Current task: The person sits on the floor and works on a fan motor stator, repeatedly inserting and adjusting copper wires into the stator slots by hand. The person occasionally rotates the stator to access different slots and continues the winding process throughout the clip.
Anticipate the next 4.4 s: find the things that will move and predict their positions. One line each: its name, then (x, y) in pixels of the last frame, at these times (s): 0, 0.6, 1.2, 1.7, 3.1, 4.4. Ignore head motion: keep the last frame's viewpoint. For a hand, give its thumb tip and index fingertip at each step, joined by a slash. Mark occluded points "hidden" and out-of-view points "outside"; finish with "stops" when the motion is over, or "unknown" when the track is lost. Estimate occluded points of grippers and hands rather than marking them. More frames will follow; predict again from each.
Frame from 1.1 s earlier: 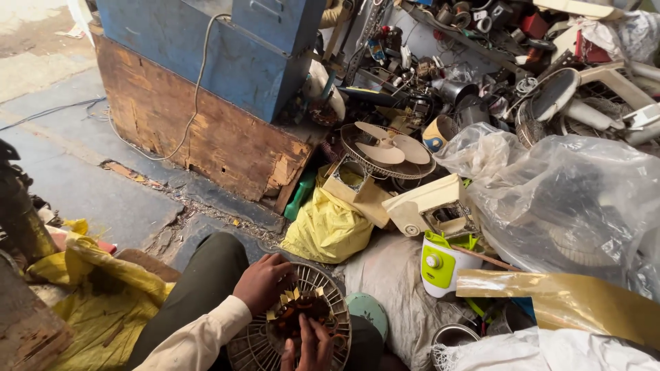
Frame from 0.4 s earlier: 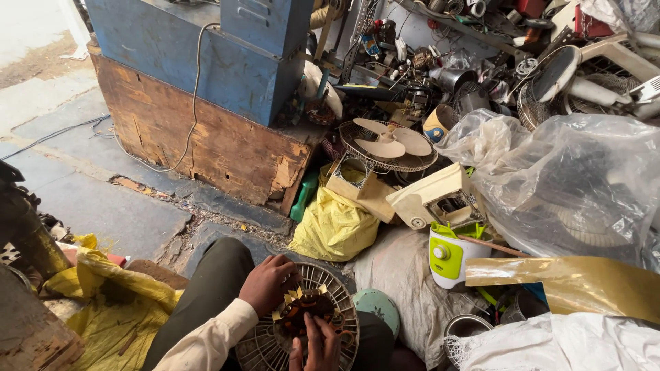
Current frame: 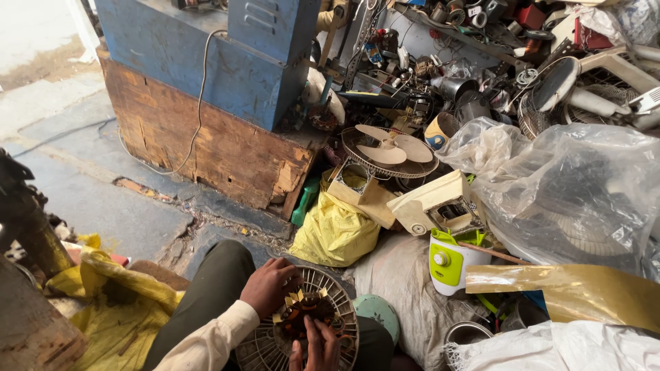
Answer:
fan motor stator with copper windings: (305, 314) (303, 318) (295, 327) (291, 311) (292, 334) (299, 334)
left hand: (300, 280)/(297, 274) (296, 283)/(296, 276) (308, 270)/(304, 271) (307, 274)/(305, 278) (298, 310)/(298, 312) (304, 320)/(304, 319)
right hand: (299, 338)/(308, 317) (296, 348)/(304, 329) (314, 287)/(320, 292) (294, 294)/(299, 298) (311, 270)/(303, 278) (330, 318)/(322, 329)

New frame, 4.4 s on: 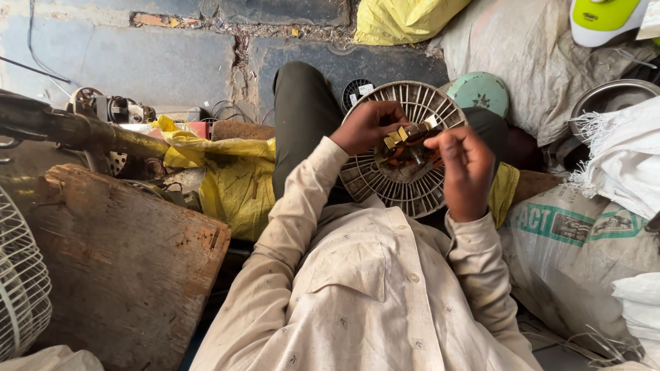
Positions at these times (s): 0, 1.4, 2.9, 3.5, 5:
left hand: (405, 127)/(404, 125) (397, 66)/(386, 69) (422, 95)/(420, 104) (430, 121)/(422, 120) (357, 63)/(364, 61)
right hand: (447, 134)/(437, 143) (407, 172)/(412, 156) (428, 153)/(433, 150) (405, 158)/(410, 154) (395, 174)/(397, 158)

